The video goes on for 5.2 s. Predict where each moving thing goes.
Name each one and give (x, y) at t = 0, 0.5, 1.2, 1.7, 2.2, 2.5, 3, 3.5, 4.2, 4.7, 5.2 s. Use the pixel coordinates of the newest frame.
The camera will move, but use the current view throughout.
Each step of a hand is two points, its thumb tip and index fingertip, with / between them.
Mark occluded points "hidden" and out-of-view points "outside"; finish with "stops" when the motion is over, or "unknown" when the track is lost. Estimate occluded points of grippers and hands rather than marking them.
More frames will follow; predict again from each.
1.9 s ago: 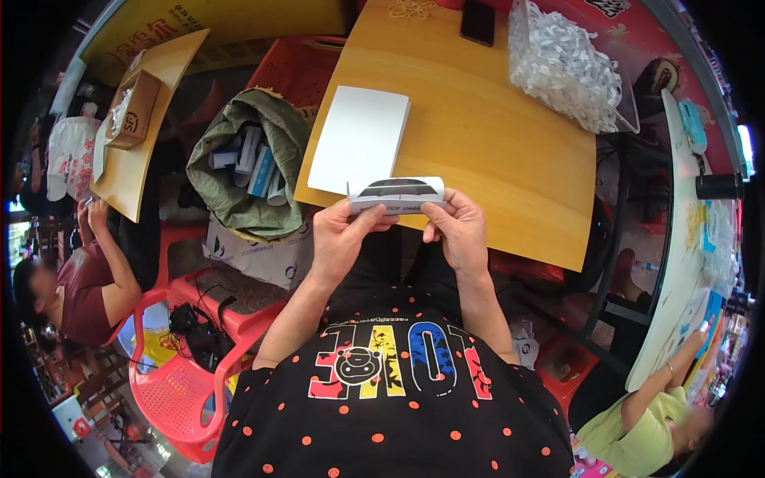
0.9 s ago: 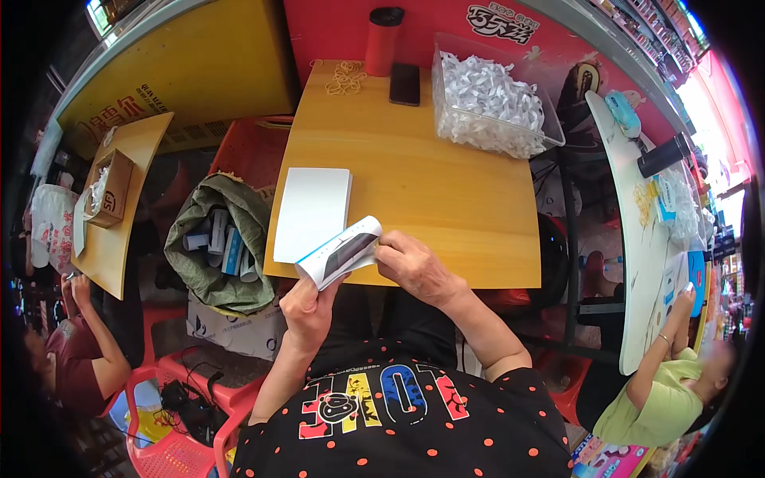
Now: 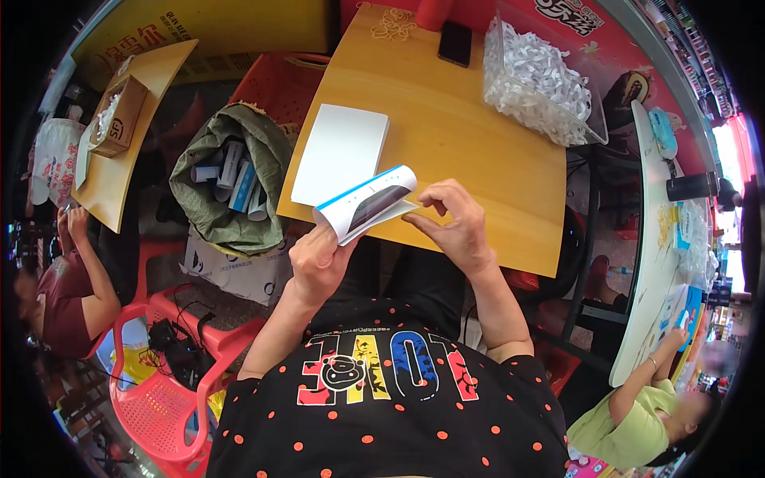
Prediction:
printed umbrella paper sleeve: (366, 203) (370, 206) (370, 210) (370, 217) (366, 211) (368, 209) (349, 201) (358, 189) (357, 193) (363, 193) (365, 197)
white adhesive backing strip: hidden hidden hidden hidden (402, 216) (393, 218) (597, 96) hidden hidden hidden hidden
left hand: (358, 227)/(356, 212) (363, 230)/(359, 216) (358, 237)/(357, 220) (354, 241)/(356, 229) (352, 237)/(354, 221) (352, 237)/(355, 220) (339, 222)/(338, 208) (335, 196)/(342, 192) (330, 195)/(345, 195) (338, 197)/(353, 194) (338, 199)/(354, 197)
right hand: (413, 216)/(426, 202) (415, 213)/(419, 210) (416, 213)/(415, 210) (408, 214)/(413, 215) (412, 236)/(419, 208) (404, 230)/(401, 223) (608, 100)/(609, 101) (479, 167)/(480, 161) (408, 190)/(410, 193) (400, 196)/(399, 177) (401, 210)/(412, 186)

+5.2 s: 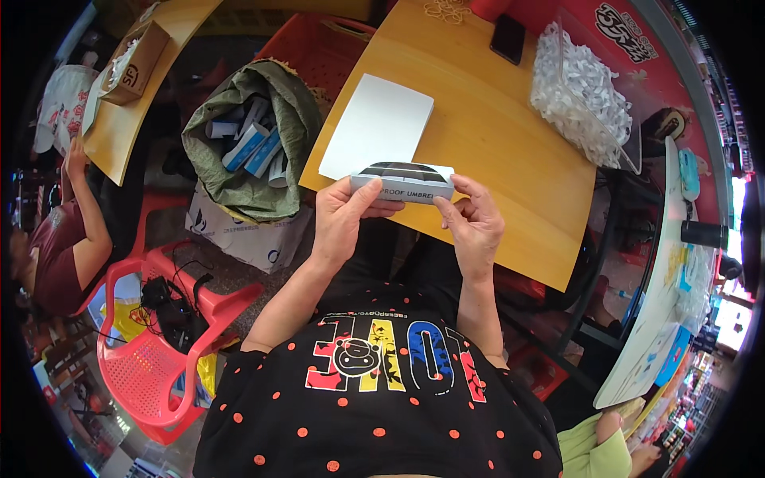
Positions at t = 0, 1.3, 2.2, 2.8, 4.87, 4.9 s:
printed umbrella paper sleeve: (402, 183) (403, 191) (407, 196) (231, 155) (269, 124) (269, 124)
printed umbrella paper sleeve: (378, 127) (378, 127) (378, 127) (378, 127) (366, 217) (371, 221)
left hand: (374, 181)/(390, 181) (401, 201)/(393, 186) (364, 188)/(377, 191) (214, 182)/(219, 184) (337, 213)/(349, 186) (342, 218)/(358, 194)
right hand: (437, 202)/(452, 180) (438, 206)/(451, 192) (441, 197)/(428, 194) (472, 189)/(447, 185) (426, 248)/(425, 243) (431, 242)/(431, 237)

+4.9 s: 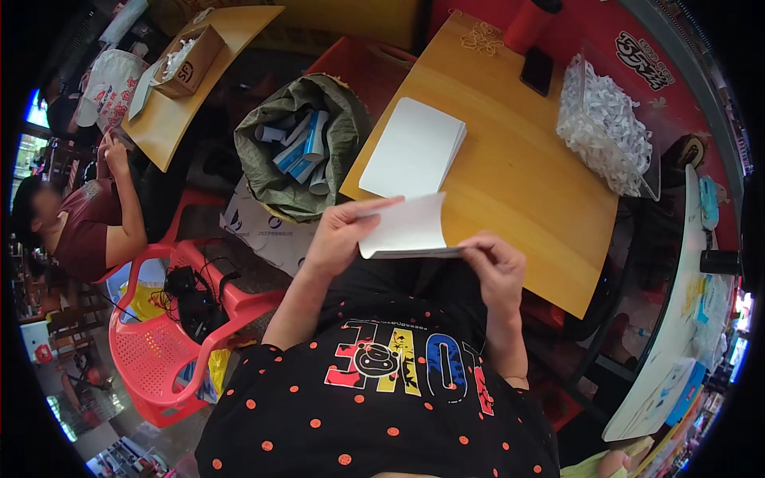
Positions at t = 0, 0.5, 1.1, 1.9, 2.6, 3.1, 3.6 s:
printed umbrella paper sleeve: (404, 227) (423, 232) (423, 223) stops
left hand: (378, 223)/(394, 203) (390, 255)/(413, 257) (391, 239)/(402, 236) (405, 238)/(413, 230) (404, 229)/(416, 227) stops
right hand: (458, 250)/(458, 246) (458, 229)/(454, 225) (459, 228)/(460, 224) stops

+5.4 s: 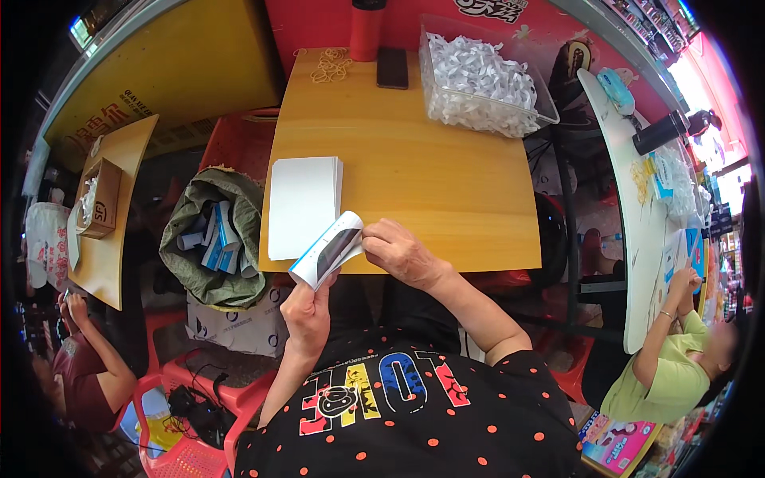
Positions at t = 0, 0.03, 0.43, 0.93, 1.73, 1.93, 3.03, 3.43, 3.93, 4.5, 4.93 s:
printed umbrella paper sleeve: (327, 250) (327, 251) (325, 255) (334, 259) (343, 254) (334, 252) (308, 237) (319, 246) (329, 249) (339, 242) (341, 249)
white adhesive backing strip: hidden hidden hidden hidden (344, 310) (338, 396) hidden hidden hidden hidden hidden
left hand: (328, 277)/(328, 263) (328, 277)/(328, 263) (324, 281)/(324, 269) (327, 289)/(326, 277) (333, 289)/(336, 271) (328, 283)/(327, 268) (284, 256)/(295, 244) (296, 262)/(309, 252) (310, 262)/(321, 252) (336, 250)/(332, 245) (304, 257)/(322, 255)
right hand: (369, 252)/(373, 250) (369, 253)/(372, 251) (374, 246)/(377, 239) (378, 248)/(375, 245) (360, 342)/(364, 337) (384, 358)/(388, 352) (369, 227)/(367, 219) (366, 235)/(369, 236) (350, 245)/(349, 233) (352, 243)/(352, 231) (376, 238)/(373, 247)

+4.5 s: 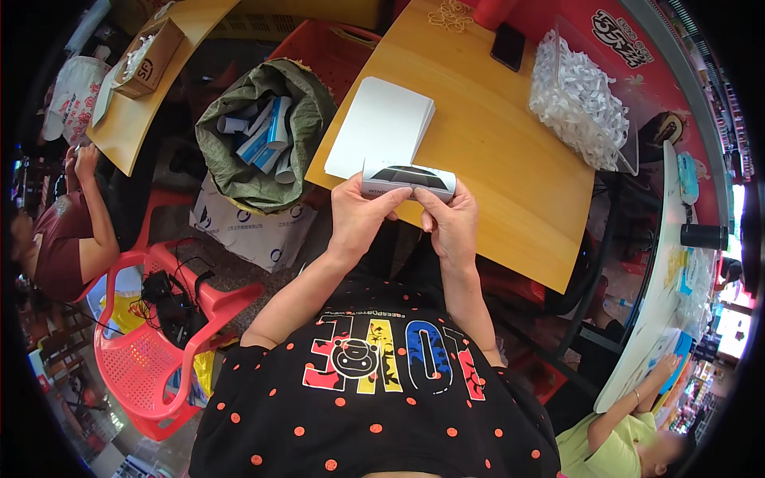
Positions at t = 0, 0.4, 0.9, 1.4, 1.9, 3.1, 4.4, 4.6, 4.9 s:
printed umbrella paper sleeve: (409, 183) (407, 191) (284, 154) (247, 127) stops
printed umbrella paper sleeve: (380, 127) (380, 127) (380, 127) (375, 135) (365, 147) (394, 206) (383, 207) (381, 207) (378, 210)
left hand: (404, 189)/(400, 182) (366, 183)/(383, 189) (250, 172)/(256, 177) (268, 169)/(239, 154) (300, 181)/(323, 194) (347, 219)/(359, 214) (356, 216)/(368, 208) (354, 213)/(367, 207) (351, 211)/(365, 210)
right hand: (422, 189)/(426, 177) (445, 195)/(437, 203) (431, 194)/(417, 192) (401, 196)/(398, 174) (403, 208)/(395, 199) (437, 210)/(436, 207) (426, 210)/(427, 204) (424, 209)/(425, 205) (419, 214)/(417, 210)

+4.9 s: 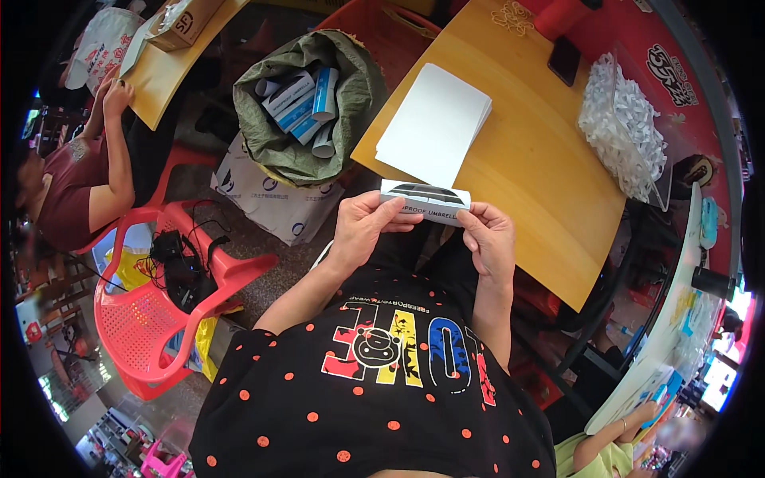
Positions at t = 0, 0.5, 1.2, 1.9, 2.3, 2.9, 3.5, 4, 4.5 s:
printed umbrella paper sleeve: (426, 202) (427, 202) (425, 201) (432, 187) (449, 180) (453, 188) stops
white adhesive backing strip: hidden hidden hidden hidden hidden hidden hidden (481, 210) (462, 226)
left hand: (397, 198)/(411, 199) (399, 202)/(414, 200) (406, 207)/(417, 203) (419, 205)/(426, 190) (440, 204)/(447, 187) (441, 211)/(446, 195) (433, 215)/(440, 199) (431, 218)/(440, 203) (430, 216)/(444, 198)
right hand: (464, 212)/(462, 208) (466, 209)/(462, 208) (460, 210)/(452, 203) (473, 212)/(477, 210) (483, 208)/(489, 205) (502, 205)/(503, 205) (483, 210)/(479, 208) (495, 237)/(494, 235) (466, 248)/(466, 240)

